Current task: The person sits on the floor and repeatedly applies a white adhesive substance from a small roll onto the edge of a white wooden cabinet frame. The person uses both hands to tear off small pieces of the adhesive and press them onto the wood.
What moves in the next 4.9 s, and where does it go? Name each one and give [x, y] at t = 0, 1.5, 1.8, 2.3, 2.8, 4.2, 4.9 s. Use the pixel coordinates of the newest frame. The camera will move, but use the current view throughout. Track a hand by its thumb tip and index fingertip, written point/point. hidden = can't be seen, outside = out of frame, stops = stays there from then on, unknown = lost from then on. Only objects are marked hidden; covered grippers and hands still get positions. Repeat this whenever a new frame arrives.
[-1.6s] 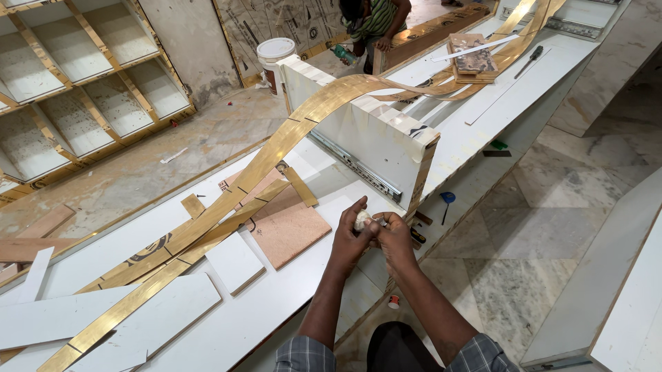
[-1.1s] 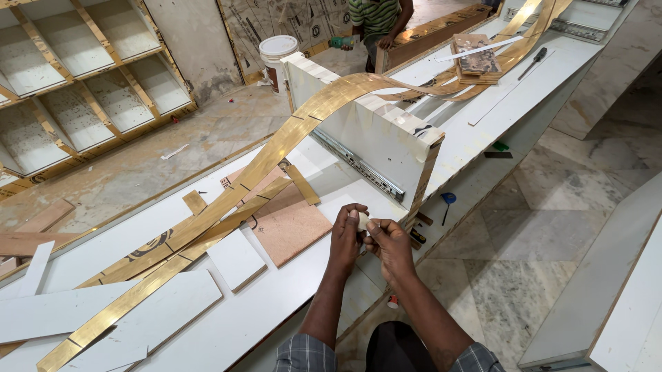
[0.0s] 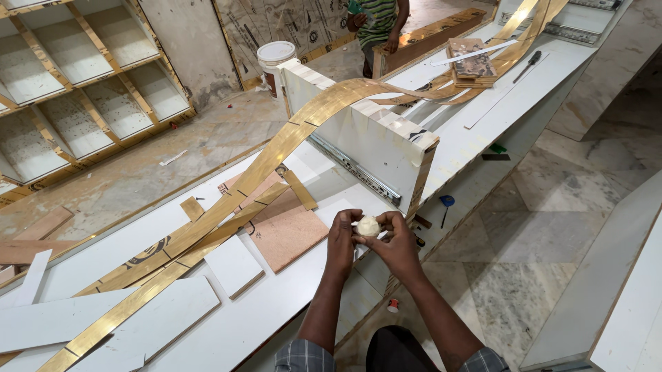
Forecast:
cream ball of masking tape: [367, 227] [363, 240] [363, 240] [363, 239] [362, 238] [362, 224] [370, 228]
short strip of masking tape: hidden hidden hidden [418, 141] [424, 135] [453, 204] [389, 212]
left hand: [342, 213]/[360, 213] [360, 221]/[371, 237] [358, 220]/[370, 235] [357, 218]/[369, 233] [356, 217]/[369, 232] [373, 229]/[369, 209] [383, 235]/[358, 196]
right hand: [361, 238]/[377, 221] [421, 167]/[415, 163] [415, 156]/[411, 153] [412, 156]/[423, 132] [423, 130]/[430, 135] [457, 202]/[452, 198] [394, 211]/[379, 215]

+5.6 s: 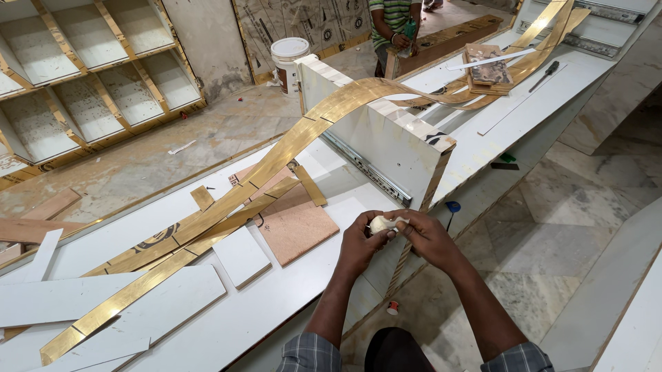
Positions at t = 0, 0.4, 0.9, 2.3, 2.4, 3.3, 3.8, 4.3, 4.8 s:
cream ball of masking tape: [380, 224] [379, 223] [377, 222] [389, 230] [392, 235] [390, 230] [387, 228] [380, 225] [381, 224]
short strip of masking tape: [398, 222] [392, 238] [387, 245] [408, 250] [410, 251] [412, 247] hidden hidden hidden
left hand: [391, 231]/[383, 215] [389, 233]/[381, 215] [389, 234]/[378, 214] [388, 247]/[389, 212] [396, 250]/[395, 210] [395, 245]/[391, 220] [393, 240]/[387, 218] [383, 227]/[383, 213] [376, 222]/[382, 213]
right hand: [398, 223]/[388, 217] [401, 245]/[392, 234] [416, 247]/[407, 243] [410, 236]/[404, 240] [408, 233]/[402, 236] [411, 237]/[400, 239] [398, 236]/[386, 235] [385, 236]/[388, 244] [381, 236]/[390, 238]

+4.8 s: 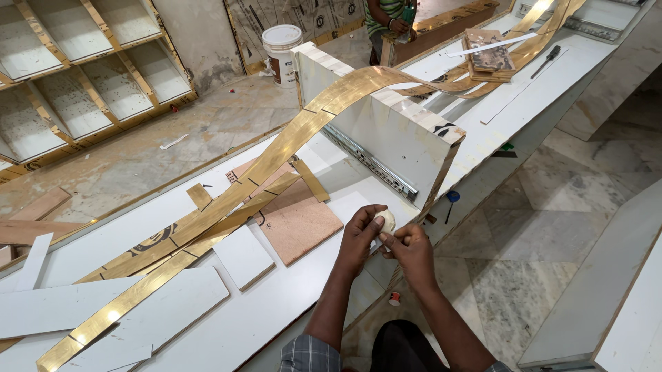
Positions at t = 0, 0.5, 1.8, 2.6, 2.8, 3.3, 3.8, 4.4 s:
cream ball of masking tape: [385, 221] [387, 227] [395, 231] [389, 227] stops
left hand: [381, 219]/[385, 210] [382, 217]/[391, 219] [404, 218]/[399, 233] [401, 217]/[396, 230] [400, 216]/[395, 230] stops
right hand: [385, 234]/[394, 235] [382, 240]/[393, 225] [463, 118]/[442, 125] [405, 145]/[411, 143] [404, 151]/[409, 144] [406, 146]/[411, 141] stops

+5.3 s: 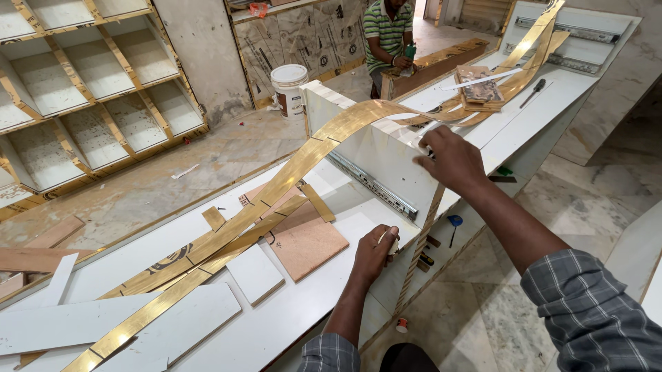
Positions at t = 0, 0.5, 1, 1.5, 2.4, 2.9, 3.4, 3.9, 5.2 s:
short strip of masking tape: hidden [421, 150] [436, 131] [473, 183] [414, 229] [412, 226] [401, 240] hidden hidden
left hand: [395, 226]/[397, 245] [395, 227]/[397, 245] [396, 228]/[397, 245] [383, 225]/[393, 238] [402, 244]/[394, 206] [402, 243]/[404, 218] [390, 231]/[389, 222] [378, 225]/[388, 235] [385, 226]/[393, 239]
right hand: [415, 165]/[427, 146] [407, 175]/[422, 148] [438, 126]/[442, 126] [472, 174]/[470, 178] [415, 228]/[406, 227] [415, 224]/[407, 229] [406, 245]/[399, 236] [387, 247]/[393, 225] [429, 173]/[430, 167]

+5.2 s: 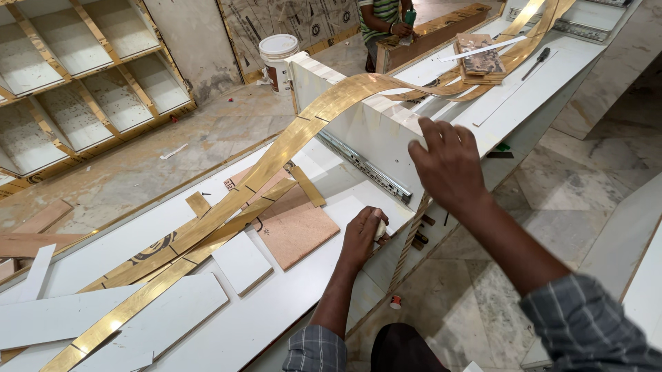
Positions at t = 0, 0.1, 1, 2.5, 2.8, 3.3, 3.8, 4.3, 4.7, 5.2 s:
long strip of masking tape: hidden hidden hidden hidden hidden hidden [449, 163] [447, 168] [469, 159] [470, 129]
right hand: [422, 154]/[423, 147] [421, 147]/[422, 143] [411, 147]/[414, 141] [412, 147]/[411, 128] [403, 156]/[415, 144] [416, 156]/[417, 152] [459, 191]/[460, 179] [430, 172]/[448, 163] [461, 156]/[462, 156] [467, 128]/[461, 127]

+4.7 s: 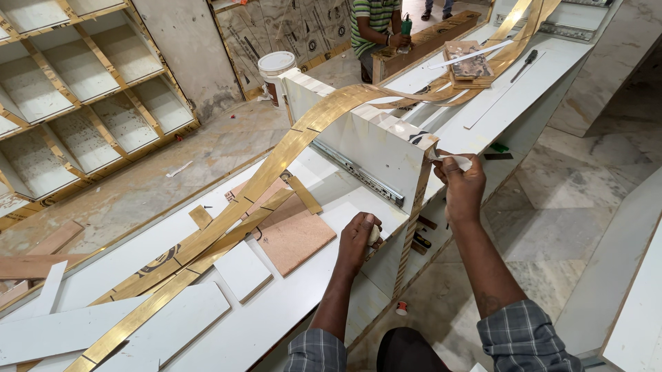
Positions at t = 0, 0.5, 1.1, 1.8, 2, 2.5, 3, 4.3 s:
long strip of masking tape: [456, 160] [456, 131] [448, 127] [472, 201] [423, 215] [399, 218] [397, 225] [385, 223]
left hand: [370, 214]/[379, 226] [369, 214]/[380, 226] [372, 216]/[380, 228] [367, 224]/[378, 213] [379, 234]/[382, 210] [385, 238]/[366, 192] [387, 235]/[370, 194] [375, 221]/[377, 217]
right hand: [448, 157]/[450, 157] [453, 130]/[447, 129] [439, 126]/[436, 120] [482, 198]/[472, 196] [432, 213]/[423, 211] [408, 214]/[399, 211] [400, 229]/[385, 219] [388, 231]/[381, 214]

